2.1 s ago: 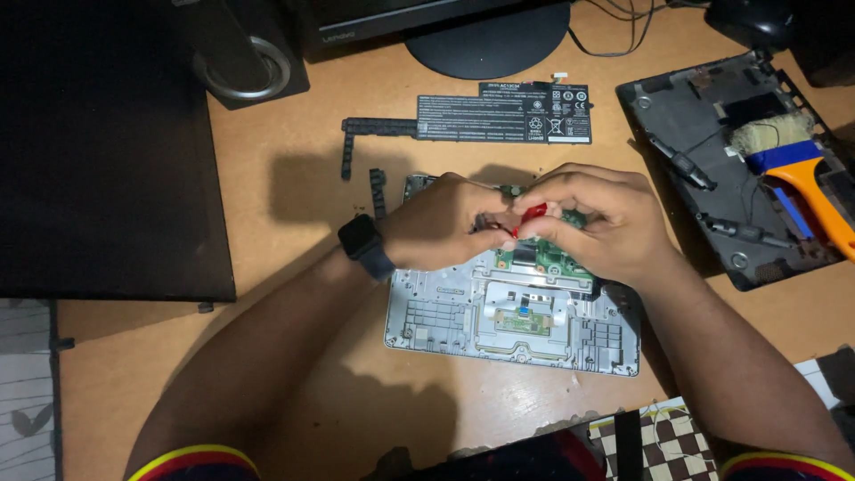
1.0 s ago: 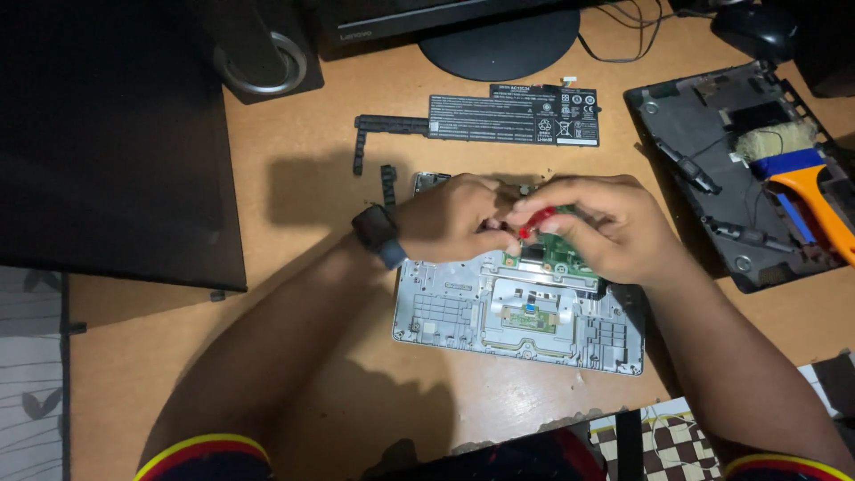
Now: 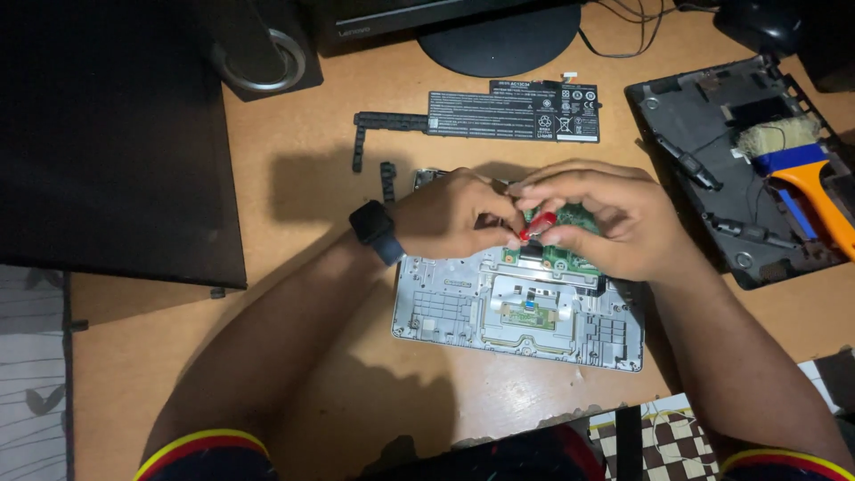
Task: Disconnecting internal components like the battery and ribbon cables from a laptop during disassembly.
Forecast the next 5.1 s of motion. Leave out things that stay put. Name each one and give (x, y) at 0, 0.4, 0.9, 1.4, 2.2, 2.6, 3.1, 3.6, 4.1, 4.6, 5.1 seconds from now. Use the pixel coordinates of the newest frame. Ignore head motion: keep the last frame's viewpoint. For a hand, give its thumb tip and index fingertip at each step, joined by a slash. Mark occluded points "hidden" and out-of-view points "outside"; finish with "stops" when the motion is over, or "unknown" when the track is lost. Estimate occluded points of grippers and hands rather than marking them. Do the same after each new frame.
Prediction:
red-handled screwdriver: (537, 224) (536, 216) (542, 216) (557, 209) (707, 116) (681, 125) (685, 136) (671, 140) (593, 248) (582, 264) (581, 264)
left hand: (514, 238)/(510, 240) (504, 246)/(500, 243) (508, 241)/(511, 243) (508, 240)/(512, 251) (516, 158)/(517, 170) (534, 151)/(542, 159) (532, 206)/(532, 213) (521, 244)/(526, 249) (522, 256)/(513, 245) (521, 245)/(518, 242) (520, 249)/(518, 246)
right hand: (539, 237)/(528, 196) (540, 225)/(530, 198) (545, 224)/(534, 203) (562, 214)/(551, 194) (747, 88)/(756, 69) (702, 97)/(697, 84) (716, 97)/(710, 79) (688, 101)/(681, 88) (581, 266)/(558, 249) (568, 257)/(551, 241) (566, 257)/(552, 241)

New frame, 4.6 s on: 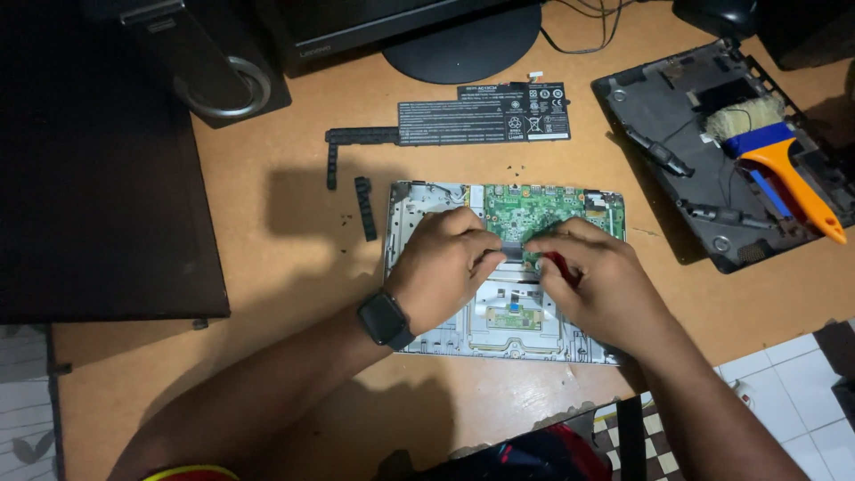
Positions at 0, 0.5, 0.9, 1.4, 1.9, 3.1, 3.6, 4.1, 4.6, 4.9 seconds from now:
red-handled screwdriver: (560, 265) (559, 265) (558, 269) hidden hidden (746, 308) (726, 313) (745, 284) (743, 269) (732, 254)
left hand: (499, 250)/(496, 248) (497, 254)/(496, 252) (495, 255)/(493, 255) (499, 264)/(500, 261) (498, 263)/(500, 273) (518, 304)/(497, 296) (540, 357)/(497, 314) (525, 372)/(509, 288) (508, 385)/(515, 275) (512, 374)/(512, 274)
right hand: (545, 259)/(528, 243) (543, 259)/(528, 244) (549, 265)/(535, 249) (539, 298)/(520, 274) (531, 291)/(518, 273) (724, 316)/(757, 282) (779, 285)/(751, 271) (776, 282)/(789, 268) (779, 269)/(779, 250) (749, 250)/(770, 227)

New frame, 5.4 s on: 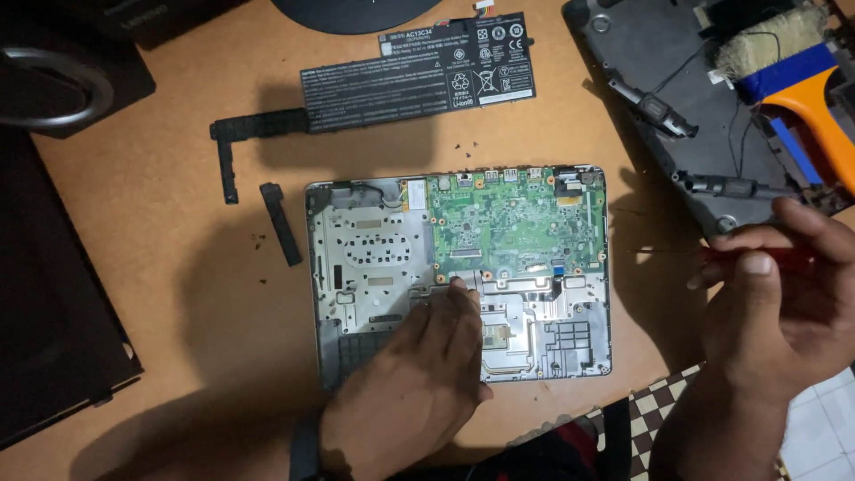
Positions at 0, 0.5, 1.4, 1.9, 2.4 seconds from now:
red-handled screwdriver: (737, 257) (731, 255) (728, 271) (709, 258) (701, 250)
left hand: (487, 400)/(469, 312) (486, 393)/(469, 313) (482, 386)/(460, 305) (466, 363)/(464, 307) (457, 351)/(453, 316)
right hand: (761, 251)/(794, 215) (761, 252)/(785, 220) (751, 266)/(770, 230) (727, 263)/(742, 238) (716, 260)/(737, 229)

